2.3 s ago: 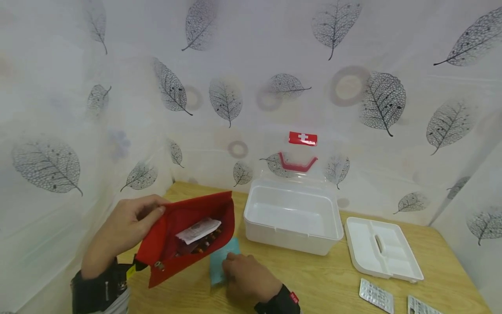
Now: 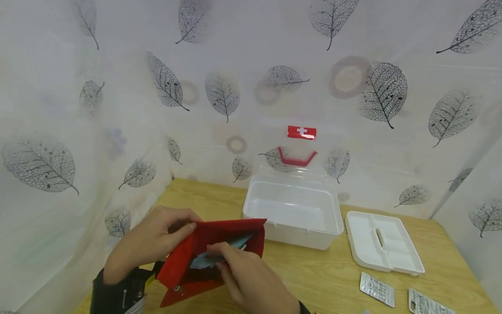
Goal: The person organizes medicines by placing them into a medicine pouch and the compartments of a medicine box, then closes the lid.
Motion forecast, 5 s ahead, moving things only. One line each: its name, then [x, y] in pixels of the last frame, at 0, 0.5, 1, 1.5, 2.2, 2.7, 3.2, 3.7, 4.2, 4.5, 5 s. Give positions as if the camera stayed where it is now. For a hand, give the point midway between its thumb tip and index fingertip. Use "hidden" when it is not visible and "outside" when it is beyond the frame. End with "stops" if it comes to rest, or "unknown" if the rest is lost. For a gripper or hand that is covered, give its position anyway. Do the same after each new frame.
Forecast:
red zipper pouch: [212, 256] [212, 257] [207, 253] [216, 247] [219, 252] [228, 256] [231, 267] [227, 275] [233, 271] [232, 264] [239, 246]
teal flat packet: [220, 252] [215, 259] [204, 265] [222, 246] hidden hidden hidden hidden hidden hidden hidden
left hand: [200, 229] [204, 233] [199, 226] [200, 219] [221, 223] [217, 252] [233, 267] [227, 270] [221, 265] [209, 257] [198, 228]
right hand: [209, 264] [206, 273] [204, 267] [196, 283] [209, 280] [226, 264] [229, 262] [228, 263] [246, 260] [260, 257] [308, 246]

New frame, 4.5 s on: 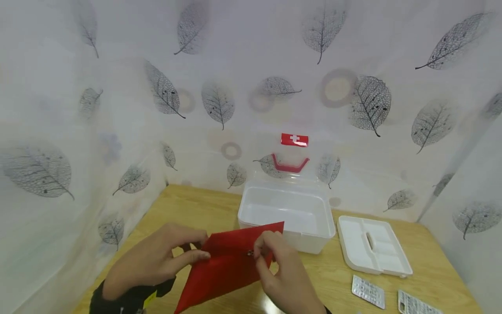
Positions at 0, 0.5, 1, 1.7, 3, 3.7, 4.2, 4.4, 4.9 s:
red zipper pouch: [229, 263] [236, 245] [219, 234] [264, 217] [289, 210] stops
left hand: [207, 259] [195, 231] [185, 214] [220, 196] [260, 202] [260, 212] [291, 215] [335, 256] [357, 272]
right hand: [256, 258] [301, 248] [320, 235] [308, 224] [324, 209] [311, 218] [355, 231] [390, 243] [408, 263]

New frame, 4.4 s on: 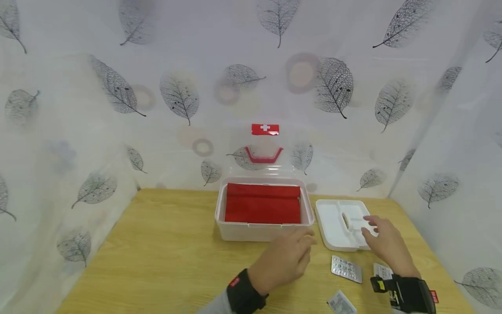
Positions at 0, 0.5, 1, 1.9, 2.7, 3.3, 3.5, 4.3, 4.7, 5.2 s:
white compartment tray: [347, 224] [348, 224] [359, 233] [287, 283] [255, 284] stops
small silver blister pack: [347, 269] [347, 269] [347, 269] [347, 269] [347, 269] [347, 269] [347, 269] [339, 268] [318, 265] [274, 298]
left hand: [310, 243] [334, 255] [334, 260] [241, 282] [227, 257] stops
right hand: [363, 224] [381, 240] [395, 253] [325, 287] [285, 301] [330, 264] [342, 261] [341, 264] [315, 254] [276, 286]

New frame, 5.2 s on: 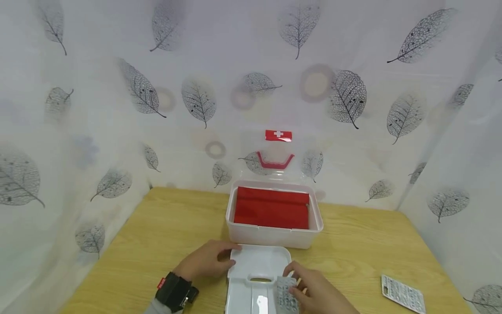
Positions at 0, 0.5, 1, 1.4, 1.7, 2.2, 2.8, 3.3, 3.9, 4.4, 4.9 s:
small gray and white sachet: [348, 312] [348, 312] [348, 312] [348, 312] [349, 312] [348, 308] [320, 286] [292, 288] [244, 297] [246, 296] [239, 297]
right hand: [285, 287] [283, 293] [321, 292] [355, 294] [344, 302] [341, 306] [313, 280] [285, 284] [241, 291] [239, 298] [237, 299]

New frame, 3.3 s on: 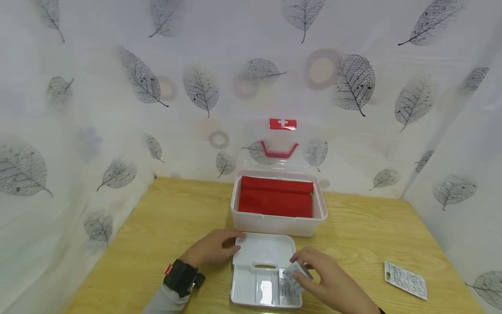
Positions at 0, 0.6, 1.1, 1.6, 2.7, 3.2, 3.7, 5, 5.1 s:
large silver blister pack: [406, 280] [406, 280] [406, 280] [406, 280] [406, 280] [406, 280] [401, 278] [388, 289] [389, 286]
small gray and white sachet: [297, 277] [250, 284] [251, 284] [245, 284] stops
right hand: [290, 272] [247, 279] [245, 285] [243, 286] [244, 295] [295, 288] [392, 279] [386, 286] [387, 287]

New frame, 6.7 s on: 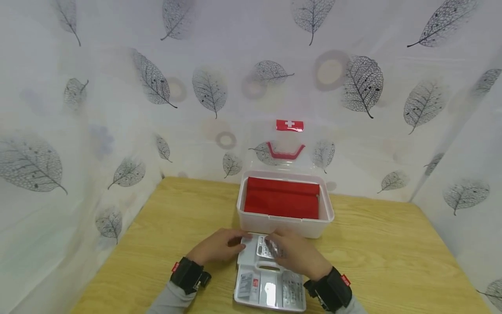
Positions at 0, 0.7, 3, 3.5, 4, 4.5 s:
white flat packet: hidden hidden hidden hidden outside [318, 307]
right hand: [269, 250] [287, 255] unknown

